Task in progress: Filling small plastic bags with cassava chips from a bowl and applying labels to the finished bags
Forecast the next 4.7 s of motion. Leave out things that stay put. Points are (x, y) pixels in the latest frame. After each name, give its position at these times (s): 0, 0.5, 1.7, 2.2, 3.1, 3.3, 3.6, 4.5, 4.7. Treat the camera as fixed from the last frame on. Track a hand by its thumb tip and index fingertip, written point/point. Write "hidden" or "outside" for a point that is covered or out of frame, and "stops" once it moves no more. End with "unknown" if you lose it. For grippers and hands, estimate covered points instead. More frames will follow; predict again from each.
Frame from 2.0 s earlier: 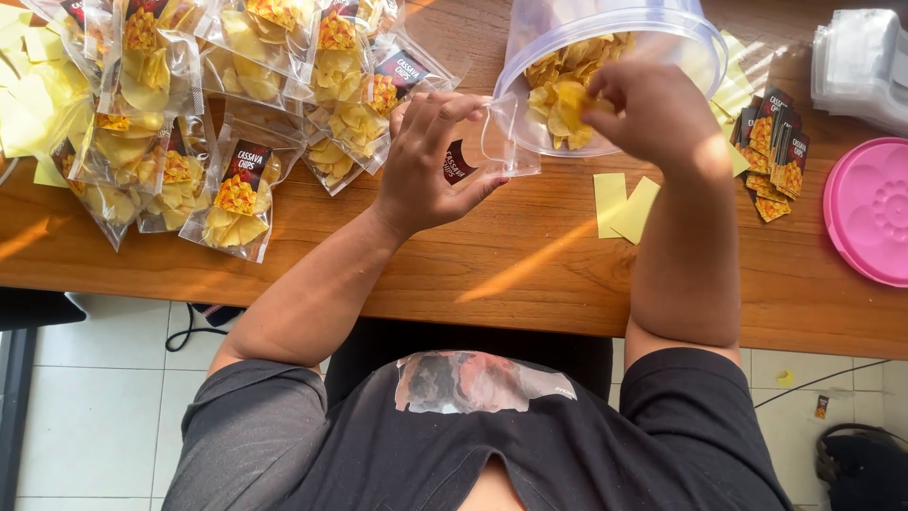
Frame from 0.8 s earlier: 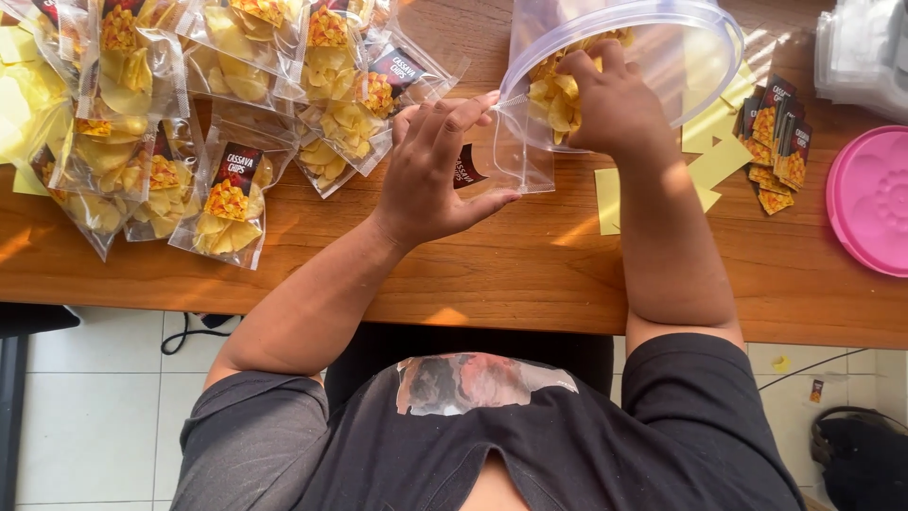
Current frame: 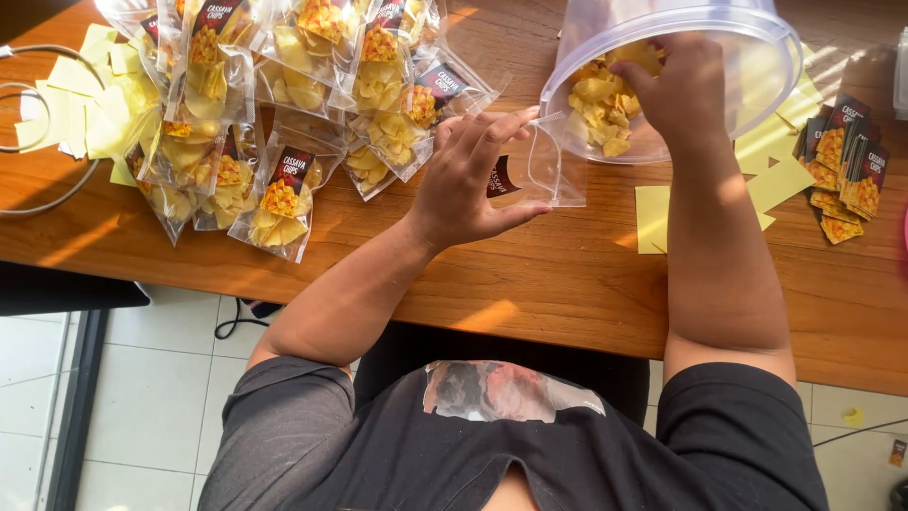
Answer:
pinch of yellow cassava chips: hidden (662, 41) (599, 170) (564, 164) hidden hidden hidden hidden hidden
large oval cassava chip: hidden hidden hidden hidden hidden hidden hidden (642, 44) (626, 119)
left hand: (551, 210)/(530, 123) (546, 210)/(525, 117) (551, 205)/(528, 122) (554, 206)/(525, 118) (540, 204)/(513, 127) (537, 207)/(513, 133) (542, 218)/(528, 131) stops
right hand: (611, 65)/(643, 50) (646, 40)/(641, 55) (598, 154)/(584, 136) (558, 136)/(583, 125) (608, 148)/(621, 109) (613, 122)/(617, 96) (593, 81)/(607, 46) (636, 65)/(648, 45) (644, 145)/(643, 120)

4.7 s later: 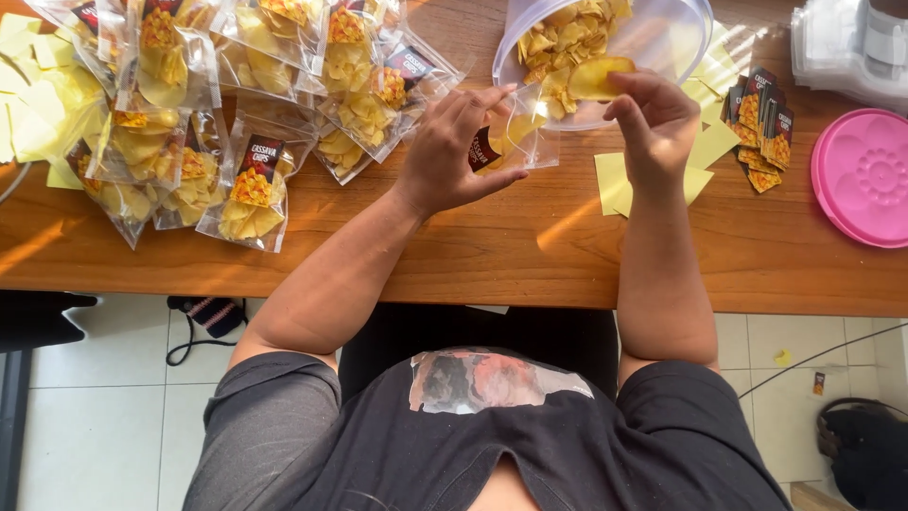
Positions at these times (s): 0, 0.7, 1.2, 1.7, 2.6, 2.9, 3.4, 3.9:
clear zip bag with cassava chips label: (504, 136) (511, 137) (517, 141) (514, 145) (492, 107) (491, 107) (509, 127) (510, 130)
large oval cassava chip: (599, 78) (532, 128) hidden hidden hidden hidden hidden hidden
left hand: (529, 172)/(510, 91) (533, 178)/(517, 89) (540, 180)/(525, 95) (538, 179)/(530, 98) (526, 139)/(487, 49) (526, 138)/(481, 51) (534, 161)/(508, 79) (533, 163)/(513, 86)
right hand: (618, 99)/(613, 80) (564, 137)/(558, 126) (580, 148)/(552, 120) (565, 153)/(550, 126) (562, 111)/(589, 77) (583, 92)/(591, 90) (569, 104)/(568, 58) (553, 81)/(564, 9)

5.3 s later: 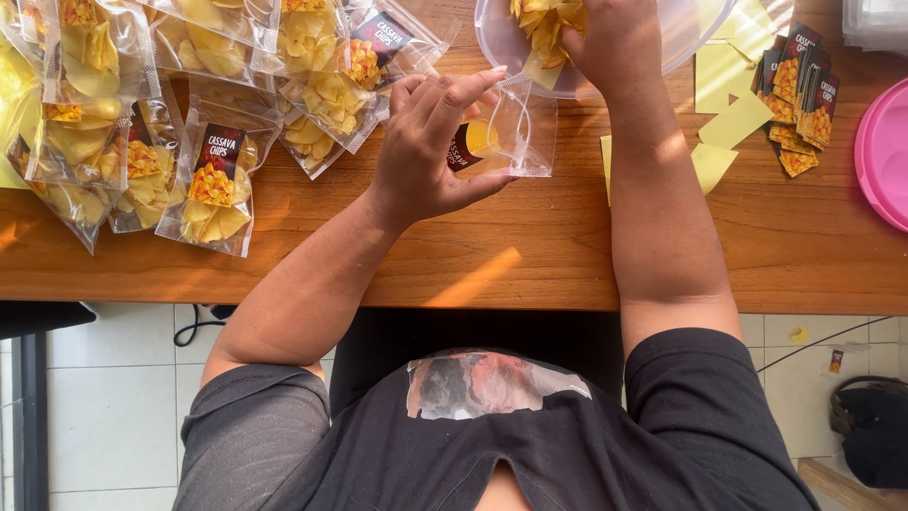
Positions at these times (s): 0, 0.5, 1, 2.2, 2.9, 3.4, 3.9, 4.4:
clear zip bag with cassava chips label: (491, 135) (493, 137) (489, 137) (430, 161) (475, 127) (478, 121) (488, 128) (497, 138)
small bunch of cassava chips: hidden hidden hidden (603, 15) (560, 71) (517, 108) (505, 125) (509, 135)
left hand: (517, 168)/(498, 79) (517, 172)/(497, 80) (515, 173)/(495, 81) (406, 136)/(464, 57) (515, 169)/(476, 66) (518, 160)/(483, 65) (520, 170)/(501, 76) (526, 177)/(508, 83)

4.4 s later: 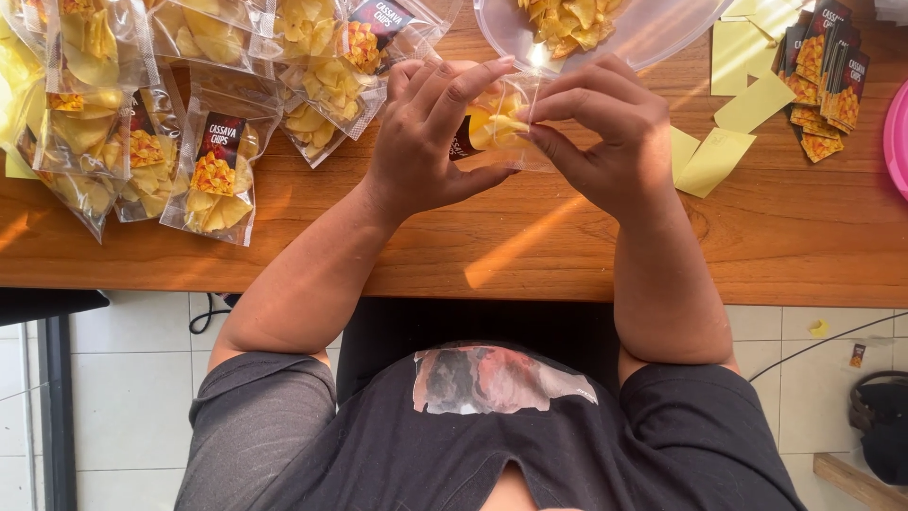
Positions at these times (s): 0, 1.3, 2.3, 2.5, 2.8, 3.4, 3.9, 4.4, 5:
clear zip bag with cassava chips label: (494, 125) (479, 112) (403, 134) (409, 112) (470, 98) (495, 122) (498, 119) (492, 130) (503, 127)
left hand: (524, 165)/(504, 68) (518, 155)/(492, 49) (305, 57)/(434, 10) (390, 77)/(383, 19) (516, 148)/(433, 36) (498, 116)/(490, 88) (468, 103)/(498, 77) (484, 116)/(505, 91) (485, 123)/(515, 88)
right hand: (519, 122)/(528, 121) (502, 162)/(478, 121) (575, 70)/(564, 91) (527, 107)/(523, 98) (489, 134)/(510, 66) (519, 105)/(528, 98) (521, 107)/(537, 97) (518, 118)/(545, 112) (498, 132)/(514, 120)

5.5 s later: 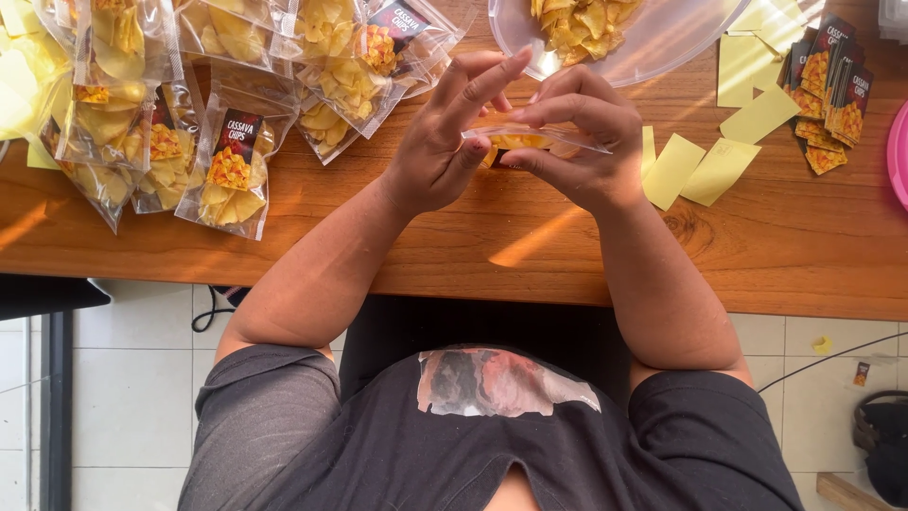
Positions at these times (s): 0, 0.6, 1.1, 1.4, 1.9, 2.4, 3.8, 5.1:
clear zip bag with cassava chips label: (519, 139) (500, 128) (435, 89) (402, 33) (460, 53) (428, 12) hidden outside
left hand: (482, 143)/(521, 61) (482, 108)/(511, 71) (350, 23)/(388, 43) (272, 0)/outside (423, 37)/outside (412, 35)/outside (464, 91)/(435, 17) (478, 99)/(470, 42)
right hand: (508, 154)/(521, 127) (540, 104)/(549, 91) (537, 88)/(542, 108) (517, 99)/(512, 85) (496, 127)/(513, 77) (500, 112)/(501, 145) (803, 87)/(841, 68) (832, 38)/(869, 8)

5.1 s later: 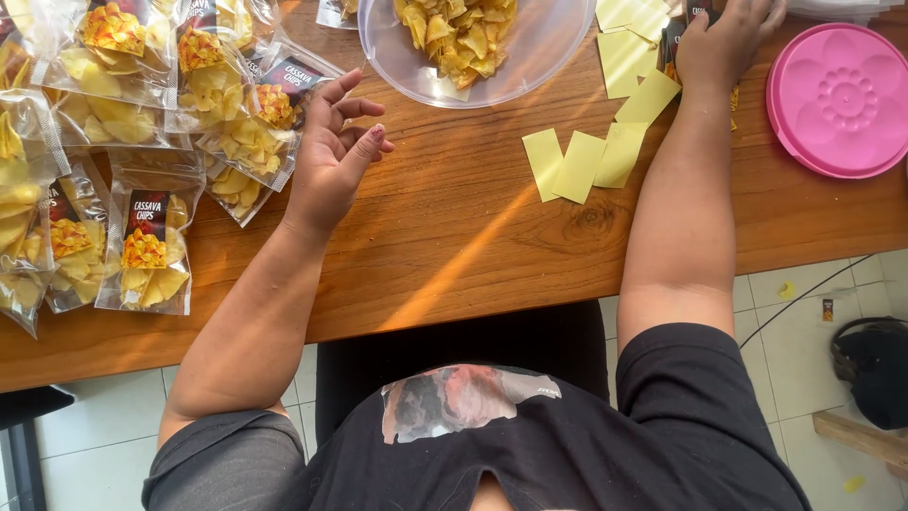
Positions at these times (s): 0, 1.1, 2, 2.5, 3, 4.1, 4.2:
stack of empty labeled plastic bags: hidden hidden outside outside (714, 33) (403, 206) (399, 208)
left hand: (378, 129)/(359, 77) (383, 131)/(364, 81) (386, 128)/(365, 76) (387, 128)/(366, 75) (368, 120)/(346, 69) (390, 150)/(374, 114) (391, 151)/(370, 109)
right hand: (708, 14)/outside (703, 12)/outside outside outside (901, 73)/outside (437, 144)/(447, 131) (445, 134)/(456, 133)

